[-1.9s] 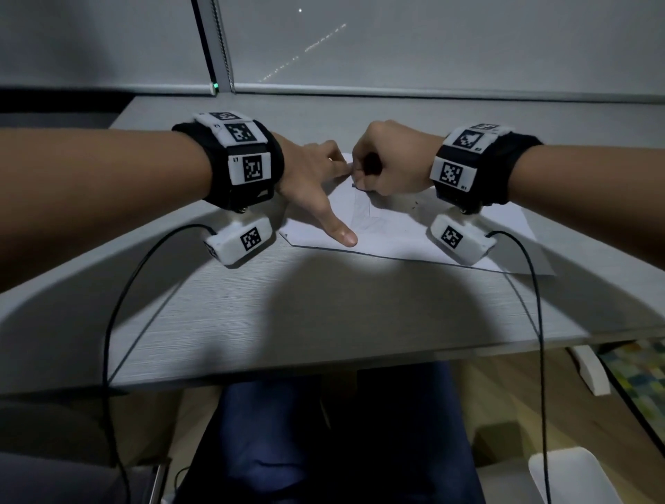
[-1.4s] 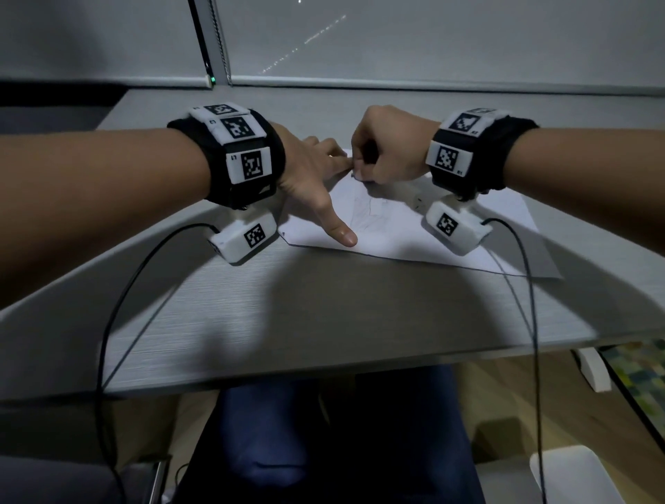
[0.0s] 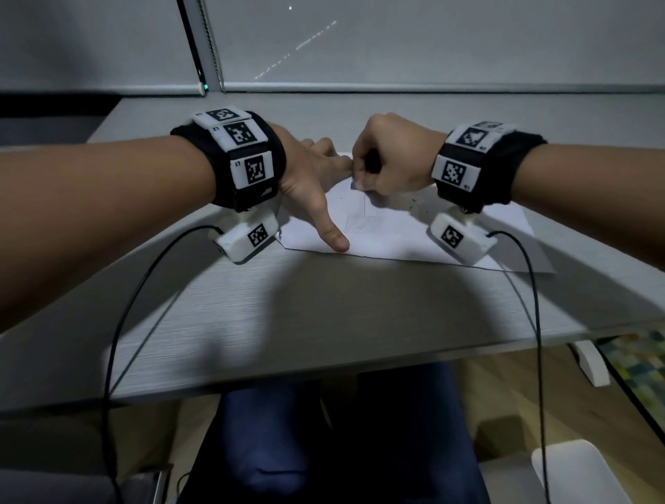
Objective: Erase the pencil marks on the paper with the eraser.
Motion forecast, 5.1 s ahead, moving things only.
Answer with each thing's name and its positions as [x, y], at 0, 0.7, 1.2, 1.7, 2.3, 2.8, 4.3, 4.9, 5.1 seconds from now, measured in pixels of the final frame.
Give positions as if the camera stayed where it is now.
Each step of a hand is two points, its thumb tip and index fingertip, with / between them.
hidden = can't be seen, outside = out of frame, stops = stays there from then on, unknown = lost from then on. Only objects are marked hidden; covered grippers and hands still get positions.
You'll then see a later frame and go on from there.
small white eraser: [355, 186] [362, 183] [364, 186] [363, 191] [361, 204] [358, 207] [374, 209] [366, 202] [371, 184]
left hand: [349, 255]/[357, 179] [361, 260]/[367, 178] [358, 261]/[365, 179] [361, 261]/[369, 180] [354, 257]/[363, 180] [351, 256]/[360, 179] [375, 242]/[368, 184] [372, 240]/[360, 190] [371, 236]/[362, 183]
right hand: [359, 180]/[364, 185] [368, 179]/[373, 185] [370, 182]/[374, 187] [369, 184]/[374, 190] [367, 195]/[374, 202] [367, 199]/[373, 204] [382, 200]/[386, 206] [374, 194]/[379, 199] [376, 179]/[381, 184]

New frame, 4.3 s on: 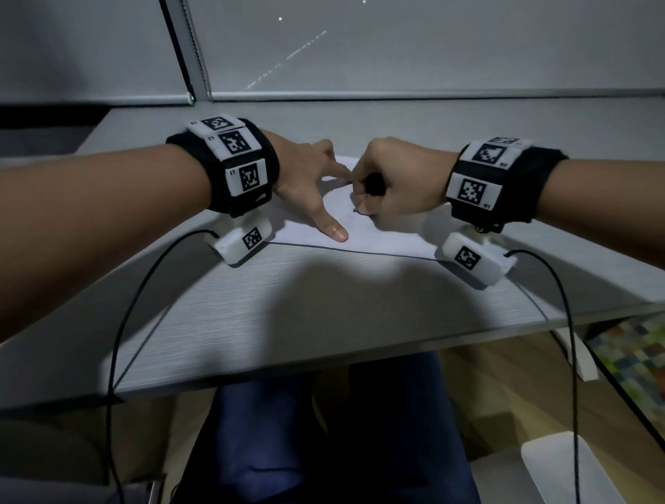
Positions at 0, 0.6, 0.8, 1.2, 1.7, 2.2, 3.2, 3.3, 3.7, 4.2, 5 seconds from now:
white sheet of paper: [382, 220] [382, 220] [382, 220] [382, 220] [382, 220] [367, 220] [348, 245] stops
small white eraser: [356, 210] [349, 204] [353, 187] [349, 193] [364, 220] [396, 191] [358, 179] [358, 186] [354, 178] [355, 184] [368, 186]
left hand: [356, 241]/[351, 187] [354, 239]/[344, 192] [353, 236]/[346, 186] [356, 238]/[341, 196] [355, 241]/[348, 190] [296, 223]/[325, 178] [363, 231]/[360, 171] [364, 232]/[359, 169] [360, 233]/[355, 172] [364, 237]/[351, 182] [365, 240]/[366, 180]
right hand: [364, 201]/[368, 207] [356, 196]/[361, 201] [359, 181]/[363, 186] [353, 187]/[359, 192] [371, 214]/[376, 216] [402, 188]/[403, 192] [366, 176]/[369, 181] [367, 181]/[368, 186] [360, 176]/[365, 180] [362, 179]/[365, 184] [376, 183]/[378, 188]

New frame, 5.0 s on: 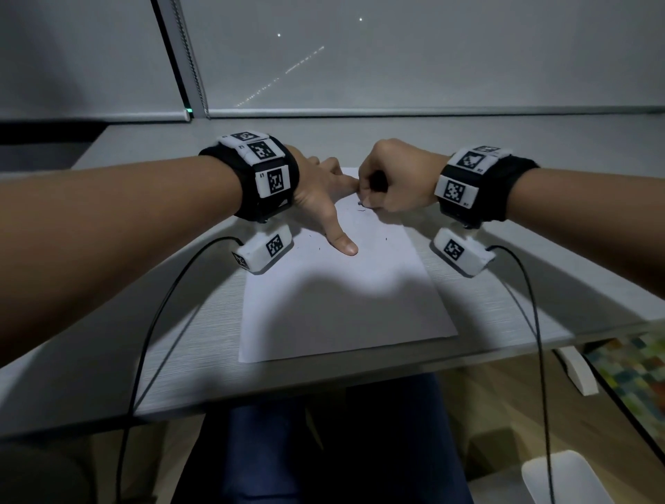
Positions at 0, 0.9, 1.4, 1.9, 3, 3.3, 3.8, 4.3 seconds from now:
small white eraser: [362, 204] [362, 197] [366, 213] [359, 206] [306, 236] [300, 211] [296, 210] [293, 221]
left hand: [359, 259]/[360, 197] [362, 259]/[361, 198] [361, 258]/[363, 193] [367, 235]/[364, 178] [294, 277]/[315, 208] [292, 275]/[305, 202] [291, 274]/[303, 205] [291, 273]/[299, 207]
right hand: [370, 200]/[372, 205] [370, 198]/[373, 200] [375, 209]/[377, 212] [365, 200]/[367, 201] [312, 231]/[315, 232] [304, 207]/[311, 210] [298, 206]/[305, 208] [298, 215]/[305, 219]

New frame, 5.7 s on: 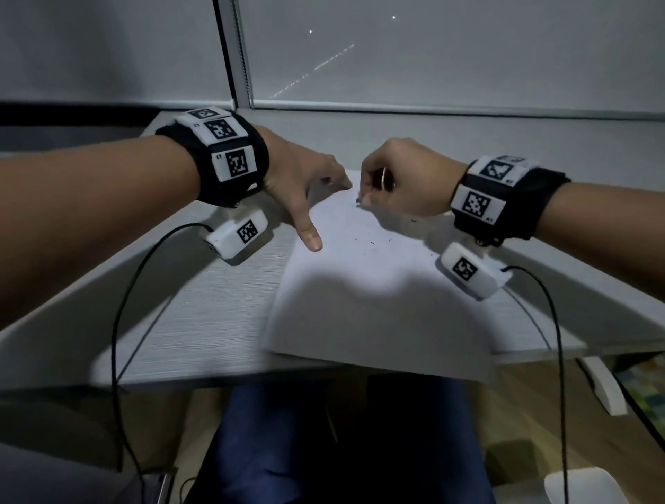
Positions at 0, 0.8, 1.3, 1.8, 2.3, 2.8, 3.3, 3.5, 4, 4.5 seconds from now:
white sheet of paper: [380, 262] [375, 263] [375, 263] [375, 263] [375, 263] [375, 263] [375, 263] [375, 263] [375, 263] [374, 247]
small white eraser: [359, 202] [350, 198] [348, 198] [341, 199] [334, 201] [335, 228] [347, 265] [326, 241] [334, 261] [413, 256]
left hand: [325, 253]/[345, 187] [318, 270]/[350, 180] [318, 270]/[350, 178] [318, 268]/[347, 184] [318, 268]/[342, 187] [312, 268]/[349, 194] [314, 269]/[341, 181] [312, 268]/[331, 229] [318, 269]/[341, 179] [323, 268]/[332, 176]
right hand: [364, 199]/[369, 201] [353, 195]/[363, 197] [354, 195]/[360, 198] [345, 197]/[353, 198] [336, 199]/[347, 201] [339, 223]/[351, 226] [351, 261]/[358, 260] [332, 241]/[339, 241] [340, 257]/[344, 258] [418, 253]/[417, 252]

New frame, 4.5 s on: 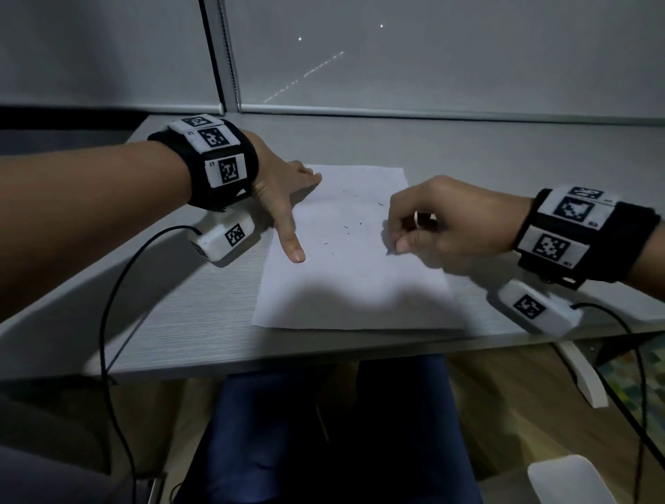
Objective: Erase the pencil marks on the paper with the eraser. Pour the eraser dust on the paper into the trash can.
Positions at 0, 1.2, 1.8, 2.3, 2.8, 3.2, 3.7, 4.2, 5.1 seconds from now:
white sheet of paper: [355, 241] [345, 223] [344, 224] [340, 227] [337, 225] [339, 205] [389, 183] outside outside
small white eraser: [394, 250] [462, 211] hidden hidden hidden hidden hidden hidden hidden
left hand: [307, 262]/[317, 177] [273, 216]/[274, 190] [281, 218]/[227, 205] [267, 247]/[220, 217] [253, 243]/[216, 232] [234, 204]/[205, 195] [262, 184]/[242, 188] [548, 239]/[527, 240] [573, 432]/[574, 429]
right hand: [398, 247]/[397, 246] [452, 200]/[463, 206] [397, 224]/[450, 213] [404, 225]/[448, 220] [407, 221]/[425, 212] [418, 198]/[431, 197] [464, 194]/[476, 193] outside outside

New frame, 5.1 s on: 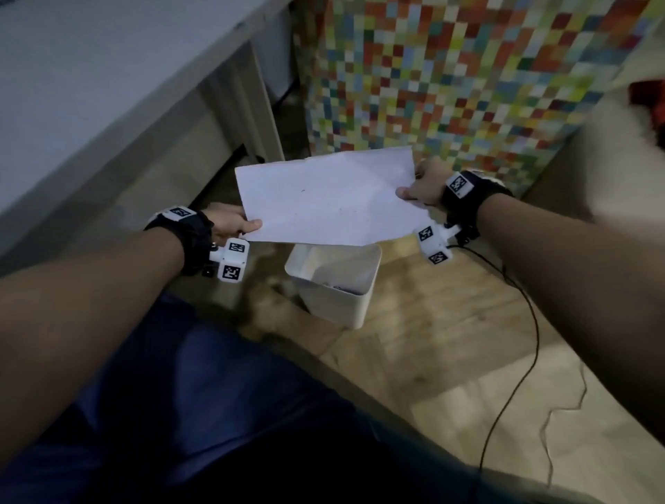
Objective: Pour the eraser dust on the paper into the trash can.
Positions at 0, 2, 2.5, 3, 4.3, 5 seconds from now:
white sheet of paper: [330, 198] [292, 258] [291, 260] [292, 256] [285, 258] [279, 262]
left hand: [259, 227]/[259, 225] [252, 280]/[252, 280] [275, 265]/[254, 285] [260, 264]/[262, 271] [246, 269]/[232, 276] [242, 271]/[224, 274]
right hand: [402, 189]/[414, 195] [302, 267]/[311, 277] [282, 276]/[281, 271] [262, 273]/[257, 262] [277, 282]/[271, 271] [292, 268]/[294, 268]

